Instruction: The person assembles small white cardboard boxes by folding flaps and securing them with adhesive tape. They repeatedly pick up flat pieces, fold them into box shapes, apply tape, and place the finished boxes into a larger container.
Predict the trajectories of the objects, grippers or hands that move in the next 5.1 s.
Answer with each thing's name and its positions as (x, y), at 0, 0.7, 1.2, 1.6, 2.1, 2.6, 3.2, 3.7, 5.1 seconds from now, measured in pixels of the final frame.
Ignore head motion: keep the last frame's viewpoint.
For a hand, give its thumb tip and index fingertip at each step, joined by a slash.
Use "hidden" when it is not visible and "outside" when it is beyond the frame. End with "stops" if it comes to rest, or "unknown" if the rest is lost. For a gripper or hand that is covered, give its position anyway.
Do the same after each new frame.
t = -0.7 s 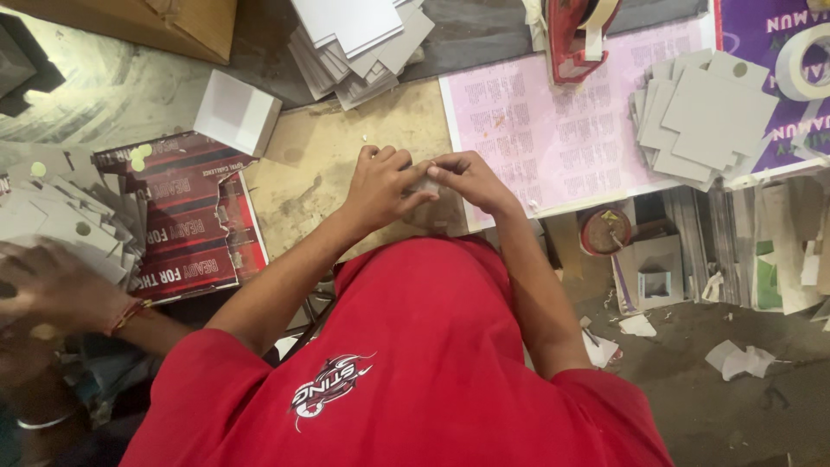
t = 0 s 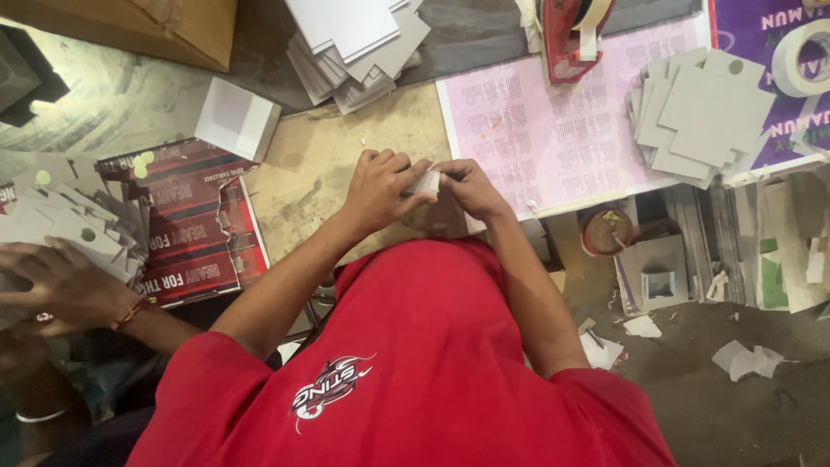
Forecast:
small white cardboard box: (425, 184) (503, 246) hidden hidden hidden hidden hidden hidden hidden
red tape dispenser: (572, 35) (572, 35) (572, 35) (576, 9) outside outside (608, 36) (525, 56) (503, 121)
left hand: (433, 199)/(427, 161) (431, 226)/(429, 184) (464, 206)/(473, 182) (446, 185)/(444, 168) (439, 181)/(438, 167) (448, 184)/(446, 176) (561, 85)/(509, 7) (451, 33)/outside (435, 67)/(540, 51)
right hand: (436, 179)/(427, 175) (531, 278)/(529, 266) (525, 231)/(549, 219) (523, 45)/(597, 22) (544, 32)/(559, 33) outside (567, 100)/(586, 74) (517, 148)/(537, 115) (533, 203)/(532, 208)

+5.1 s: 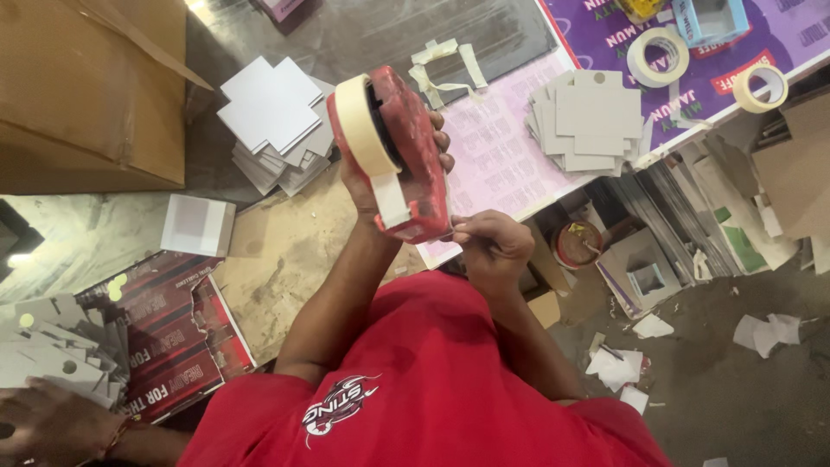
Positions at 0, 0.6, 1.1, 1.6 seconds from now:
red tape dispenser: (389, 156) (381, 184) (427, 182) (444, 173)
scrap of used tape: (453, 230) (574, 199) hidden hidden
left hand: (341, 135)/(422, 103) (342, 147)/(414, 131) (372, 151)/(412, 134) (416, 156)/(408, 132)
right hand: (466, 223)/(466, 228) (559, 207)/(563, 197) (443, 260)/(456, 209) (441, 212)/(457, 194)

